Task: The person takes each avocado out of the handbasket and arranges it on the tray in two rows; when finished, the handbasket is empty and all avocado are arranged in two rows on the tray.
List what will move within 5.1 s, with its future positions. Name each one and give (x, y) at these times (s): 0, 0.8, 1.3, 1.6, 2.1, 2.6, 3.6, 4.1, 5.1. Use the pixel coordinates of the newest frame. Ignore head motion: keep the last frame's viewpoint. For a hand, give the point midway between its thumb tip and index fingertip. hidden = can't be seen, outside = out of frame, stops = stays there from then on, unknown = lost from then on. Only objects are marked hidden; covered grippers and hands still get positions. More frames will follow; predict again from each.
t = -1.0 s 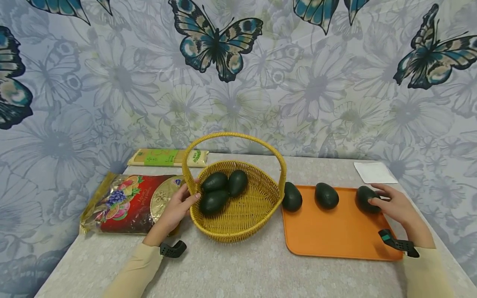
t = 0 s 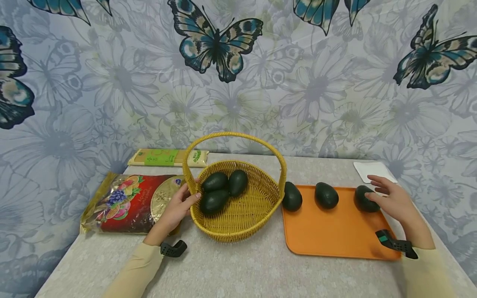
dark green avocado: (238, 183) (238, 183) (238, 183) (238, 183) (238, 183) (238, 182) (238, 187) (238, 187) (253, 198)
right hand: (360, 183) (301, 192) (272, 194) (254, 197) (232, 186) (227, 175) (224, 184) (224, 183) (238, 193)

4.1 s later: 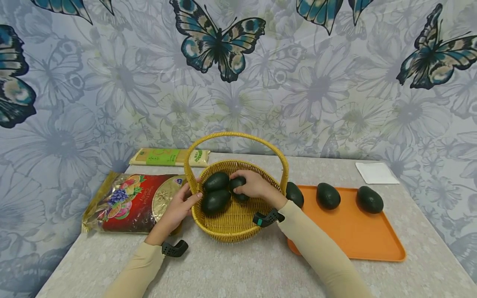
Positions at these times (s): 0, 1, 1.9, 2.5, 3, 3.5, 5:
dark green avocado: (240, 188) (256, 200) (295, 219) (306, 226) (304, 230) (302, 230) (300, 234)
right hand: (226, 185) (240, 194) (284, 212) (294, 219) (292, 222) (290, 223) (298, 215)

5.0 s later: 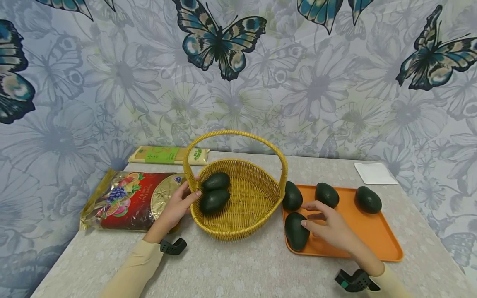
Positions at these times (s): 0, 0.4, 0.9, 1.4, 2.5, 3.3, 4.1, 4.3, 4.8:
dark green avocado: (214, 201) (214, 201) (214, 201) (214, 201) (213, 205) (218, 219) (218, 218) (219, 217) (235, 208)
right hand: (295, 213) (299, 210) (285, 203) (233, 200) (206, 200) (201, 217) (200, 218) (201, 214) (217, 204)

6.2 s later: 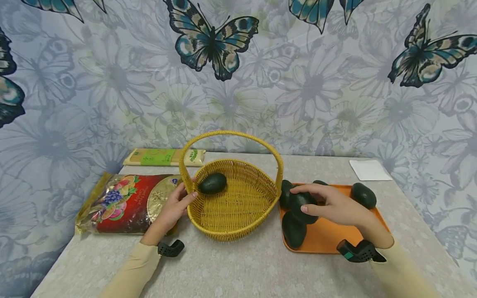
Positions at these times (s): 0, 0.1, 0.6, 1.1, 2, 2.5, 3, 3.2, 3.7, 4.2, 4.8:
dark green avocado: (304, 207) (309, 207) (327, 217) (333, 226) (337, 233) (338, 233) (331, 233) (332, 233) (333, 234) (336, 233) (336, 231)
right hand: (290, 200) (295, 199) (314, 207) (318, 217) (319, 222) (323, 220) (324, 218) (321, 219) (319, 222) (322, 221) (334, 211)

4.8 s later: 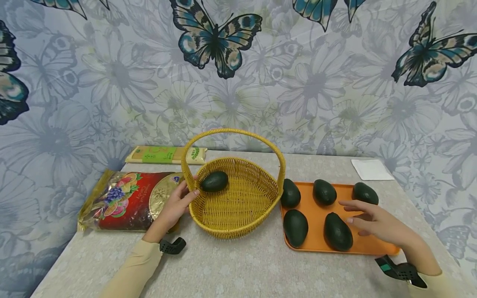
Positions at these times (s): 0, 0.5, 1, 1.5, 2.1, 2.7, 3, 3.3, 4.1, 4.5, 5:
dark green avocado: (214, 181) (214, 181) (214, 181) (214, 181) (214, 182) (214, 183) (214, 185) (214, 186) (214, 191) (219, 190) (226, 192)
right hand: (336, 211) (321, 201) (268, 197) (228, 185) (214, 178) (207, 178) (205, 180) (204, 182) (201, 187) (206, 187) (213, 189)

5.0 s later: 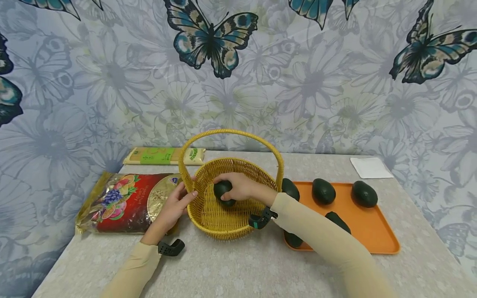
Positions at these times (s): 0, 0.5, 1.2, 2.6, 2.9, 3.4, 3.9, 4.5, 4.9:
dark green avocado: (224, 193) (238, 194) (283, 207) (367, 219) (371, 223) (376, 227) (379, 227) stops
right hand: (211, 190) (225, 191) (271, 201) (359, 209) (361, 214) (365, 219) (367, 220) (369, 218) (373, 221)

